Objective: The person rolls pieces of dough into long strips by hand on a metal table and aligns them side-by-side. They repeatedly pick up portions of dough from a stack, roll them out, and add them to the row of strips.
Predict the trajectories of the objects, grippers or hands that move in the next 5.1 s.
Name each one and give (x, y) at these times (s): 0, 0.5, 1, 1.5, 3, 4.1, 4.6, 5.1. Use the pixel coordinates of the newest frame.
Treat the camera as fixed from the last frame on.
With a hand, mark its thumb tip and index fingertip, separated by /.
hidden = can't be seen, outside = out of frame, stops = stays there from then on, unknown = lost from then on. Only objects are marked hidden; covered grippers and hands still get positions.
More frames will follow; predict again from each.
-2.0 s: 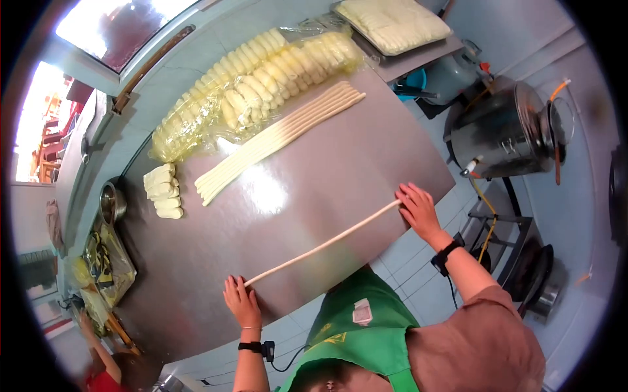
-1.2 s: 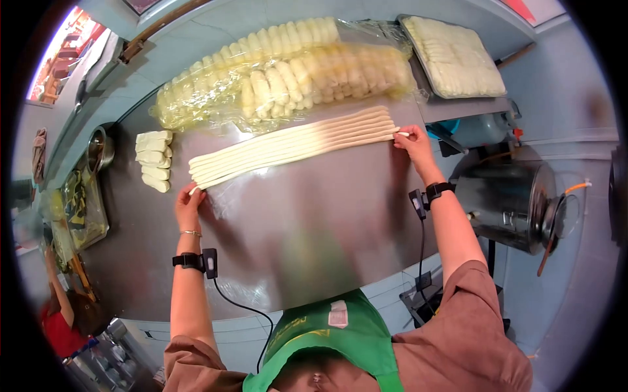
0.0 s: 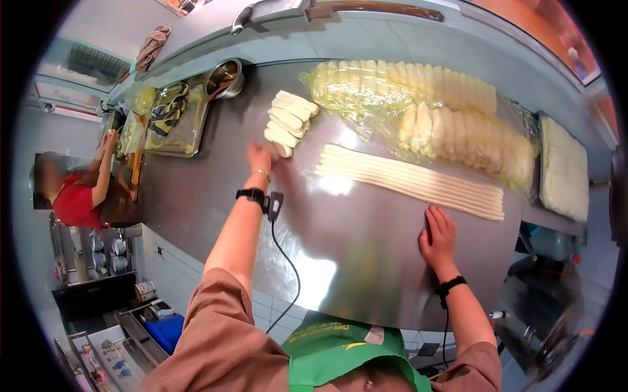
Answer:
pale dough piece: (281, 149) (281, 154) (370, 252) (379, 261) (364, 275) (374, 284) (373, 291) (415, 199)
left hand: (266, 138)/(261, 138) (279, 153)/(271, 143) (343, 254)/(350, 248) (393, 271)/(400, 250) (365, 273)/(369, 247) (298, 245)/(297, 224) (287, 256)/(288, 253) (323, 176)/(324, 172)
right hand: (427, 229)/(429, 208) (428, 229)/(428, 209) (359, 219)/(366, 203) (375, 239)/(393, 220) (360, 264)/(371, 245) (440, 299)/(456, 284) (442, 315)/(450, 308) (489, 225)/(491, 224)

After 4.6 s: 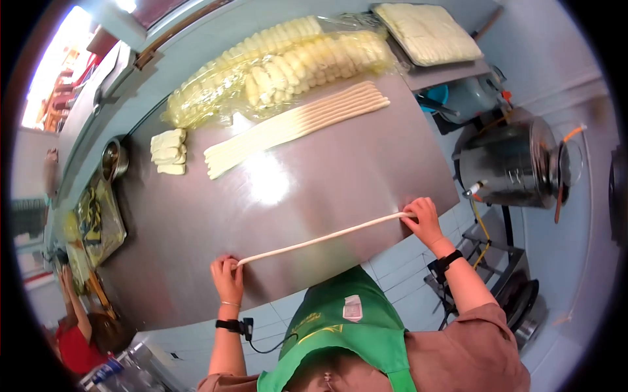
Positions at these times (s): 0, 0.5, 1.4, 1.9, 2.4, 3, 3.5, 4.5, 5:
pale dough piece: (324, 238) (297, 141) (292, 146) (296, 141) stops
pale dough piece: hidden hidden hidden (171, 158) (171, 157) (311, 209) (324, 232) (326, 210) (325, 212)
left hand: (235, 263)/(232, 258) (215, 177)/(215, 174) (205, 182)/(205, 184) (152, 159)/(143, 162) (159, 151)/(155, 158) (294, 212)/(291, 203) (297, 237)/(292, 224) (284, 207)/(270, 185) (313, 192)/(296, 167)
right hand: (406, 214)/(408, 202) (378, 112)/(380, 111) (378, 114)/(378, 113) (336, 157)/(336, 154) (337, 158)/(338, 154) (333, 155)/(334, 152) (303, 243)/(296, 221) (357, 175)/(361, 152) (343, 175)/(352, 152)

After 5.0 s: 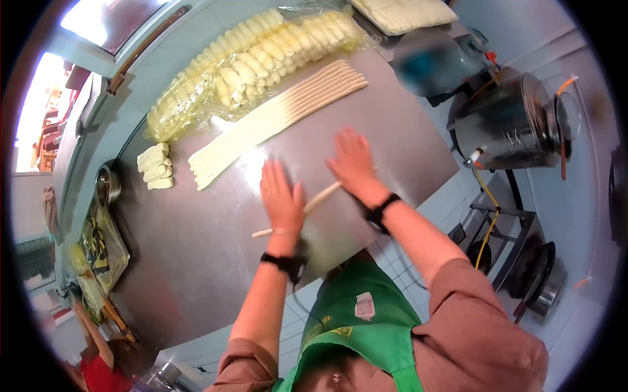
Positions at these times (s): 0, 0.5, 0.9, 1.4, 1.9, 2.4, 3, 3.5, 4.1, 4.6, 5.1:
pale dough piece: (316, 201) (311, 200) (316, 202) (314, 189) (324, 238) (290, 153) (283, 137) stops
pale dough piece: hidden hidden hidden hidden hidden hidden hidden hidden (153, 160) (147, 160) (300, 198)
left hand: (299, 182)/(276, 159) (296, 201)/(277, 178) (269, 216)/(251, 196) (236, 219)/(217, 203) (240, 267)/(234, 264) (202, 188)/(202, 187) (225, 155)/(228, 153) (215, 159)/(225, 160) (138, 166)/(131, 169) (146, 152)/(144, 148) (285, 206)/(281, 201)
right hand: (329, 159)/(333, 134) (320, 179)/(320, 152) (351, 173)/(350, 147) (372, 130)/(376, 109) (407, 192)/(409, 187) (367, 87)/(368, 84) (332, 95)/(325, 93) (354, 105)/(343, 99) (322, 149)/(312, 138) (321, 150)/(313, 139) (274, 168)/(267, 157)

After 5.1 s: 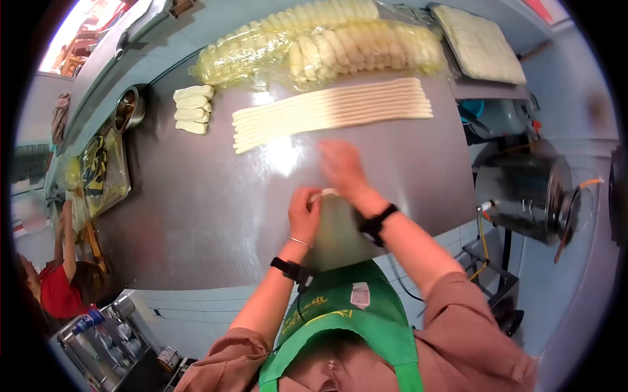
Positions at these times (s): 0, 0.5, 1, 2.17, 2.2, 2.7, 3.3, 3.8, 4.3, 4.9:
pale dough piece: (336, 193) (338, 197) (346, 195) (336, 238) (337, 237) (340, 223) (356, 193) (354, 191) (349, 224) (337, 134)
left hand: (319, 197)/(317, 190) (342, 197)/(341, 177) (345, 191)/(338, 164) (336, 252)/(331, 225) (333, 254)/(328, 227) (313, 231)/(309, 206) (299, 198)/(293, 173) (268, 199)/(258, 176) (253, 226)/(253, 222) (225, 166)/(221, 163)
right hand: (324, 157)/(321, 144) (317, 172)/(322, 147) (356, 174)/(363, 152) (340, 241)/(342, 218) (342, 245)/(344, 221) (365, 224)/(374, 200) (400, 169)/(412, 147) (429, 167)/(439, 150) (441, 201)/(443, 201) (436, 122)/(438, 116)

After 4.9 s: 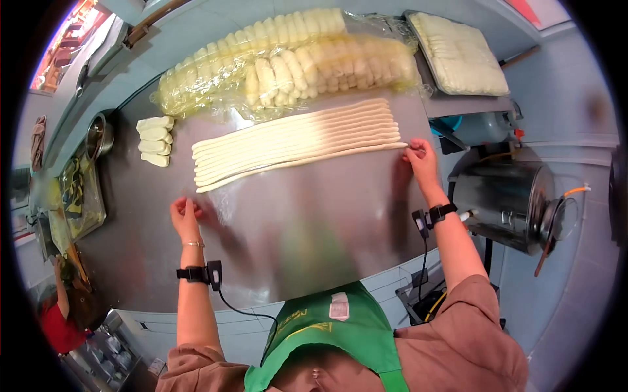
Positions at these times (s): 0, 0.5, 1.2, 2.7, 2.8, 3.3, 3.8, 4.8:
pale dough piece: hidden hidden (155, 125) (311, 270) (309, 248) (316, 237) (318, 224) (315, 217)
left hand: (190, 197)/(186, 194) (280, 171)/(286, 172) (140, 140)/(132, 142) (269, 273)/(263, 261) (290, 258)/(284, 241) (320, 234)/(315, 210) (269, 222)/(259, 198) (280, 227)/(269, 200)
right hand: (406, 146)/(409, 139) (338, 176)/(331, 168) (313, 191)/(301, 173) (287, 293)/(283, 274) (280, 249)/(278, 225) (314, 225)/(317, 202) (357, 201)/(369, 180) (346, 194)/(355, 169)

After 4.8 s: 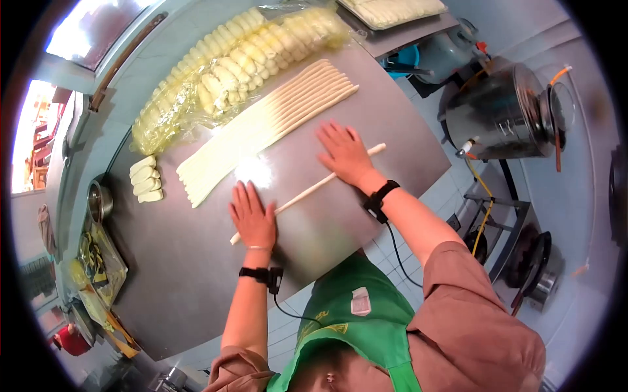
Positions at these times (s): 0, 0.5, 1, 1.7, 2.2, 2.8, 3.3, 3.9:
pale dough piece: (308, 191) (308, 192) (320, 222) (274, 150) (269, 151) stops
pale dough piece: hidden hidden hidden (144, 187) (144, 187) (144, 187) (134, 186) (299, 208)
left hand: (275, 210)/(254, 188) (235, 232)/(215, 214) (233, 261)/(232, 261) (210, 195)/(215, 194) (234, 157)/(242, 152) (141, 191)/(136, 196) (136, 183)/(125, 177) (284, 227)/(278, 218)
right hand: (323, 154)/(320, 127) (371, 135)/(373, 112) (402, 158)/(405, 155) (353, 104)/(348, 103) (292, 151)/(279, 149) (297, 164)/(278, 151) (297, 164)/(278, 151) (263, 202)/(254, 184)

